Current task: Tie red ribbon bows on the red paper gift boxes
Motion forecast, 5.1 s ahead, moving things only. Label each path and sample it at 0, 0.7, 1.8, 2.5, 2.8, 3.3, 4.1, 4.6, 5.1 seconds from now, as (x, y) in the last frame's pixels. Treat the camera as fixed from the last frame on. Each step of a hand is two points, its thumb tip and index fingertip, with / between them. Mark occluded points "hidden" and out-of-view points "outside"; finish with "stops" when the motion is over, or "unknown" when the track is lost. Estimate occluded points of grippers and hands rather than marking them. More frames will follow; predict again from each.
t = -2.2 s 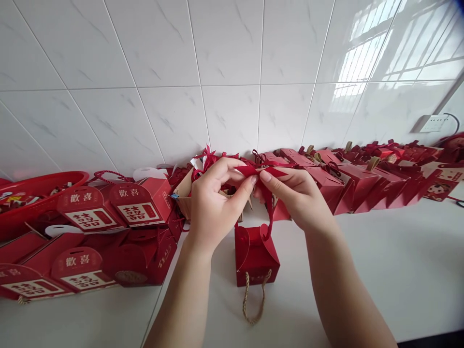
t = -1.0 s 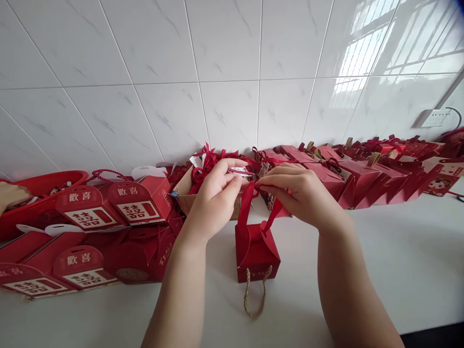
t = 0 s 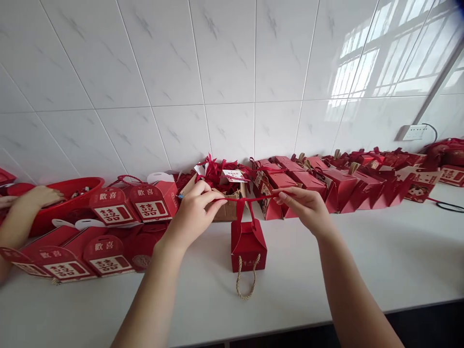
red paper gift box with gold rope handle: (248, 246) (248, 246) (248, 247) (248, 249) (249, 248) (250, 248) (251, 250) (254, 251) (260, 256)
red satin ribbon: (246, 200) (249, 233) (246, 234) (246, 234) (247, 234) (248, 236) (250, 240) (252, 238) (264, 230)
left hand: (224, 200)/(225, 201) (209, 233)/(198, 245) (236, 230)/(236, 226) (241, 237)/(239, 230) (237, 231)/(233, 229) (240, 233)/(237, 245) (238, 234)/(242, 244) (240, 237)/(236, 246) (245, 228)/(246, 225)
right hand: (279, 196)/(272, 193) (309, 239)/(307, 245) (250, 243)/(247, 211) (253, 249)/(248, 216) (263, 227)/(260, 220) (263, 240)/(271, 242) (266, 240)/(276, 244) (273, 232)/(276, 230) (273, 225)/(272, 220)

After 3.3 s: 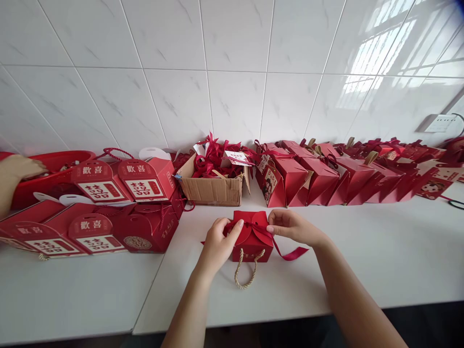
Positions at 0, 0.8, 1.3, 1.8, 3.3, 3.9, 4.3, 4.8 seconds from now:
red paper gift box with gold rope handle: (252, 237) (252, 239) (257, 241) (266, 248) stops
red satin ribbon: (252, 225) (254, 229) (257, 228) (272, 221) (274, 217) (263, 228) (264, 226) (267, 225)
left hand: (242, 220)/(236, 233) (240, 221)/(242, 232) (240, 224)/(236, 234) (248, 215)/(248, 212) (266, 207)/(268, 210) (246, 221)/(240, 233) (248, 223)/(234, 237) (246, 229)/(232, 234)
right hand: (267, 229)/(275, 231) (270, 230)/(280, 234) (280, 222)/(283, 219) (281, 214)/(279, 209) (267, 217)/(256, 215) (265, 225)/(265, 235) (264, 222)/(265, 233) (265, 221)/(266, 232)

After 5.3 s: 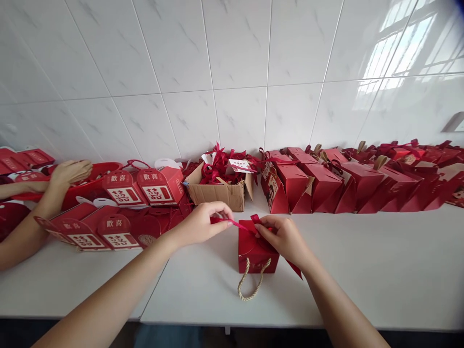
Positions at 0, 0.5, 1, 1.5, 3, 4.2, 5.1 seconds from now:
red satin ribbon: (251, 226) (259, 224) (258, 219) (257, 226) (252, 231) (254, 231) (253, 228)
left hand: (232, 223)/(233, 224) (260, 219)/(266, 222) (272, 207)/(267, 211) (259, 199)/(256, 200) (253, 233)/(253, 230) (249, 230)/(258, 223) (249, 231)/(253, 236)
right hand: (257, 226)/(255, 234) (259, 232)/(253, 235) (254, 233)/(263, 246) (256, 230)/(256, 244) (256, 230)/(253, 233) (254, 230)/(255, 243) (255, 225)/(251, 234)

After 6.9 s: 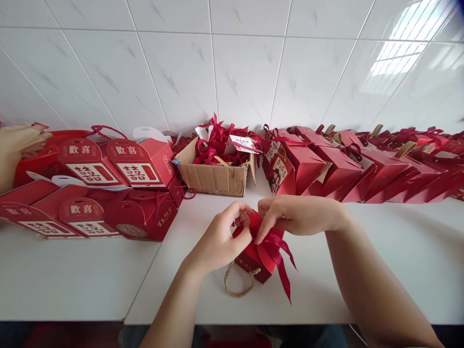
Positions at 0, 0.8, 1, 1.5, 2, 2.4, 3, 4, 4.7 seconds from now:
left hand: (245, 228)/(255, 217) (245, 233)/(254, 237) (245, 235)/(249, 237) (251, 232)/(254, 240) (243, 232)/(248, 235) (248, 230)/(251, 234) (248, 225)/(249, 229) (241, 223)/(242, 231) (243, 230)/(264, 230)
right hand: (277, 221)/(255, 247) (272, 226)/(252, 242) (274, 230)/(253, 245) (272, 230)/(255, 245) (273, 231)/(254, 245) (274, 231)/(254, 245) (275, 233)/(255, 247) (275, 233)/(253, 246) (280, 227)/(259, 239)

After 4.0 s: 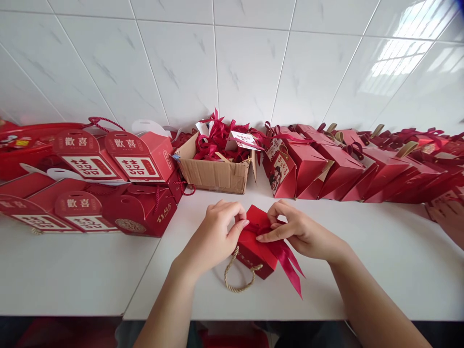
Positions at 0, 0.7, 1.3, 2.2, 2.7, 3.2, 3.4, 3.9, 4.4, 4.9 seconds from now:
left hand: (243, 220)/(243, 227) (244, 226)/(265, 227) (241, 228)/(267, 229) (266, 219)/(264, 225) (264, 221)/(263, 229) (265, 226)/(264, 232) (266, 227)/(265, 233) (256, 232)/(248, 232) (251, 215)/(242, 232) (254, 222)/(247, 236)
right hand: (276, 229)/(255, 242) (282, 224)/(260, 235) (281, 226)/(261, 242) (270, 210)/(265, 198) (267, 211)/(272, 218) (268, 207)/(273, 214) (269, 206)/(274, 213) (293, 191)/(274, 198) (272, 229)/(266, 230) (255, 234)/(254, 240)

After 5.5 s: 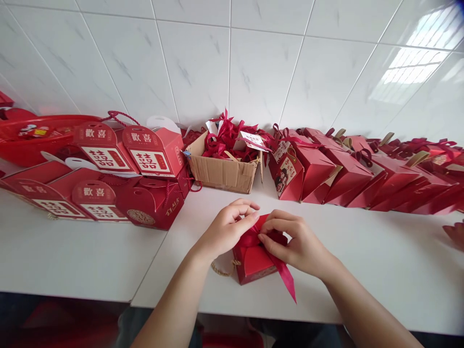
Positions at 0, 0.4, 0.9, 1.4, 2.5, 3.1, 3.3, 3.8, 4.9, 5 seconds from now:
red paper gift box with gold rope handle: (259, 252) (259, 252) (260, 252) (261, 252) (265, 255) stops
red satin ribbon: (257, 236) (258, 236) (265, 237) (265, 236) (267, 239) stops
left hand: (259, 213)/(256, 232) (257, 214)/(249, 233) (265, 230)/(255, 232) (267, 232)/(256, 233) (273, 239)/(262, 240) (274, 236)/(258, 239) (273, 239)/(258, 242) (274, 241)/(261, 242) (238, 221)/(227, 239) (240, 228)/(225, 245)
right hand: (263, 237)/(260, 240) (264, 237)/(261, 240) (277, 249)/(286, 241) (279, 241)/(282, 242) (275, 235)/(294, 247) (281, 247)/(290, 251) (279, 239)/(292, 247) (282, 229)/(303, 241) (287, 211)/(272, 210) (295, 221)/(273, 206)

